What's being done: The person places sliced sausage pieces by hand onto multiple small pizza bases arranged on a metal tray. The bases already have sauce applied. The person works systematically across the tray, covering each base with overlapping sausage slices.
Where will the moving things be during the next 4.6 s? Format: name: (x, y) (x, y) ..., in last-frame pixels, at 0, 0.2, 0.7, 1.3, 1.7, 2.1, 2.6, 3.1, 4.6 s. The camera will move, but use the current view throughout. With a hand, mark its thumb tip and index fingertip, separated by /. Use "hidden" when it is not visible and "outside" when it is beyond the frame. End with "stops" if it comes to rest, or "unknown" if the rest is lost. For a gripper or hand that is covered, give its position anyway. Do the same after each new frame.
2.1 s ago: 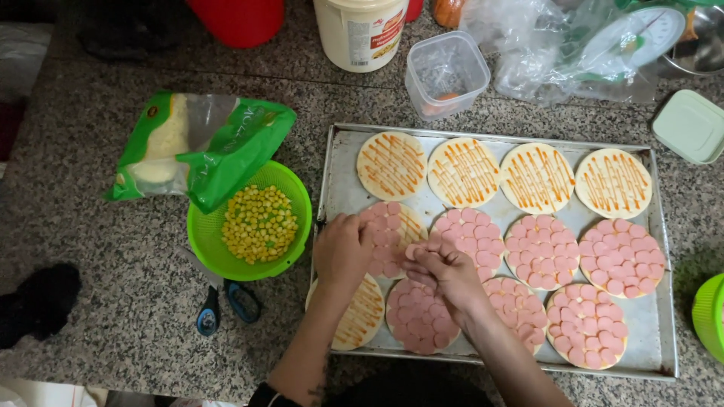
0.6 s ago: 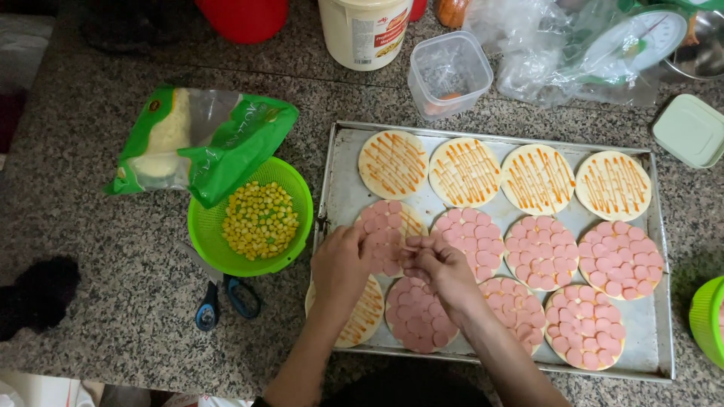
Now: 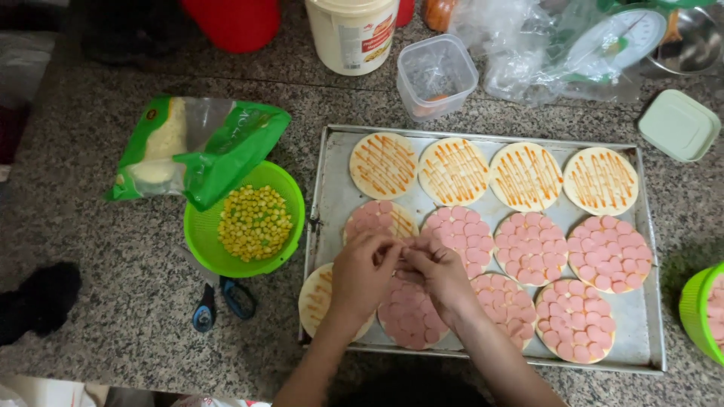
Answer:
handful of pink sausage slices: (407, 259) (417, 259) (447, 244) (443, 241) (431, 242) (442, 246) (439, 244) (432, 246) hidden
left hand: (400, 246)/(397, 246) (408, 246)/(401, 246) (411, 212)/(398, 219) (400, 204)/(386, 214) (434, 234)/(423, 236) (414, 220)/(407, 227) (409, 218)/(398, 221) (434, 237)/(426, 237) (585, 360)/(569, 276)
right hand: (400, 250)/(399, 244) (417, 253)/(412, 255) (446, 240)/(437, 228) (445, 234)/(435, 235) (433, 237)/(425, 238) (442, 239)/(437, 242) (439, 237)/(435, 240) (432, 241)/(428, 242) (552, 230)/(516, 201)

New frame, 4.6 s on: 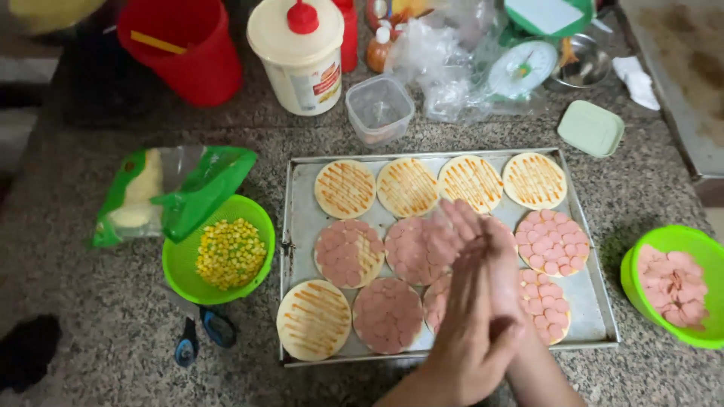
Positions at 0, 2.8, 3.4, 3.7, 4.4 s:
left hand: (511, 317)/(490, 250) (616, 200)/(611, 161) (562, 259)/(558, 226) (541, 261)/(536, 244) (523, 306)/(512, 290)

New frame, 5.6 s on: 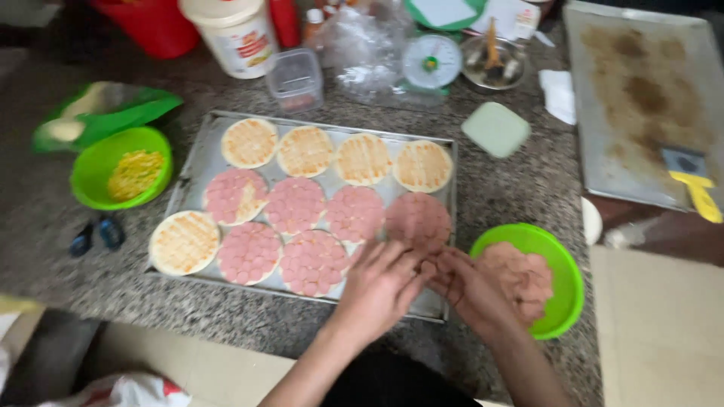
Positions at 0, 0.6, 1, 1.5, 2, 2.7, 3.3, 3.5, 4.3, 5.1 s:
handful of pink sausage slices: (436, 269) (272, 250) (234, 232) (249, 224) (279, 222) (270, 217) (253, 211) (268, 219) (276, 225) (269, 224)
left hand: (423, 274)/(422, 257) (249, 240)/(256, 241) (206, 219)/(213, 217) (224, 205)/(224, 208) (253, 204)/(249, 209) (242, 196)/(244, 194) (239, 204)/(239, 210) (246, 205)/(238, 212) (248, 207)/(241, 214) (251, 212)/(252, 206)
right hand: (441, 257)/(428, 249) (278, 242)/(270, 245) (237, 219)/(233, 226) (247, 215)/(249, 221) (278, 214)/(276, 221) (269, 211)/(268, 215) (252, 198)/(248, 203) (266, 211)/(262, 216) (281, 210)/(276, 214) (272, 206)/(267, 198)

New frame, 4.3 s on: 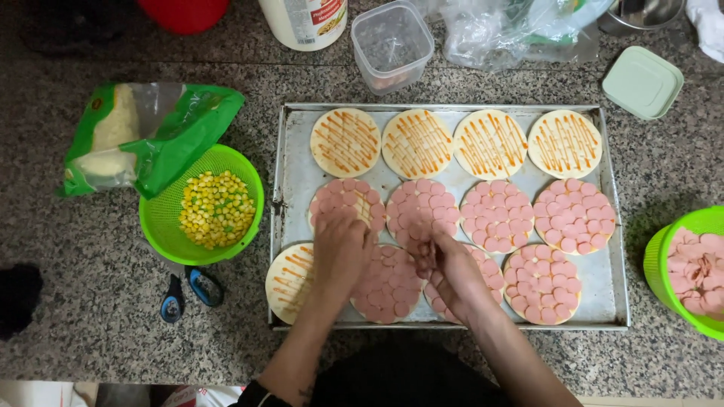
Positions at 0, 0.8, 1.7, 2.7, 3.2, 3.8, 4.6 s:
handful of pink sausage slices: (427, 254) (424, 258) (417, 253) (401, 257) (410, 255) (407, 253) (403, 242)
left hand: (377, 234)/(366, 241) (420, 255)/(414, 245) (401, 255)/(395, 252) (393, 258)/(391, 254) (347, 236)/(342, 240) (365, 239)/(355, 242) (382, 237)/(376, 238)
right hand: (429, 235)/(420, 239) (424, 235)/(407, 223) (428, 229)/(393, 216) (405, 251)/(397, 245) (404, 252)/(400, 238) (405, 259)/(400, 239) (401, 239)/(397, 239)

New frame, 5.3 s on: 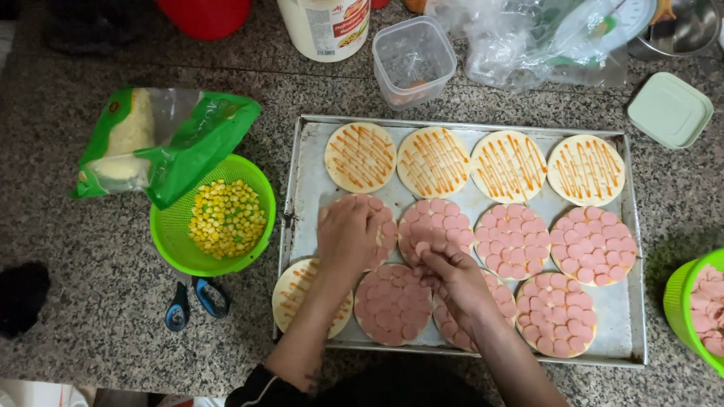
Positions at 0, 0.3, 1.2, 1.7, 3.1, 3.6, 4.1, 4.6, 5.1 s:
left hand: (380, 215)/(372, 223) (378, 211)/(367, 214) (385, 227)/(385, 229) (379, 221)/(368, 228) (369, 216)/(363, 219) (380, 243)/(376, 232) (522, 292)/(519, 284) (599, 331)/(585, 324) (592, 335)/(580, 321)
right hand: (424, 251)/(422, 252) (423, 246)/(417, 246) (421, 259)/(415, 248) (435, 243)/(425, 237) (434, 241)/(421, 238) (522, 260)/(510, 252) outside outside outside

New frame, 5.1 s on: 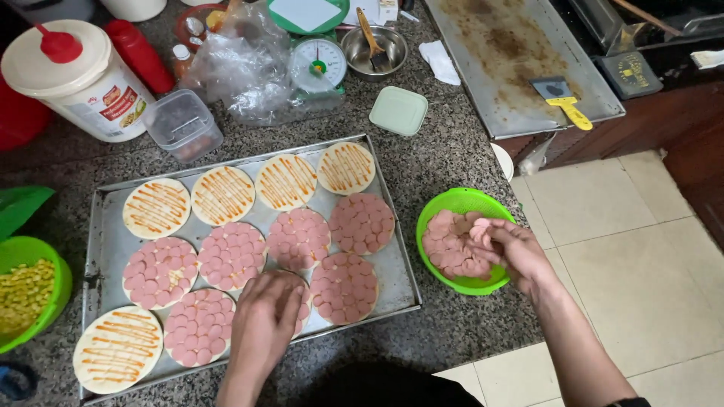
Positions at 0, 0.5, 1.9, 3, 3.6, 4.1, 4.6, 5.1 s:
handful of pink sausage slices: (482, 234) (366, 257) (175, 292) (185, 289) (189, 294) (191, 296) (207, 318) (195, 350)
left hand: (300, 291)/(300, 284) (273, 287)/(282, 278) (142, 290)/(141, 295) (173, 284)/(173, 285) (153, 283)/(159, 281) (143, 292)/(146, 297) (163, 323)/(171, 310) (179, 343)/(183, 341)
right hand: (486, 231)/(479, 225) (368, 244)/(358, 244) (164, 282)/(166, 292) (174, 279)/(179, 279) (175, 281)/(178, 290) (186, 280)/(179, 290) (204, 304)/(195, 301) (193, 343)/(199, 335)

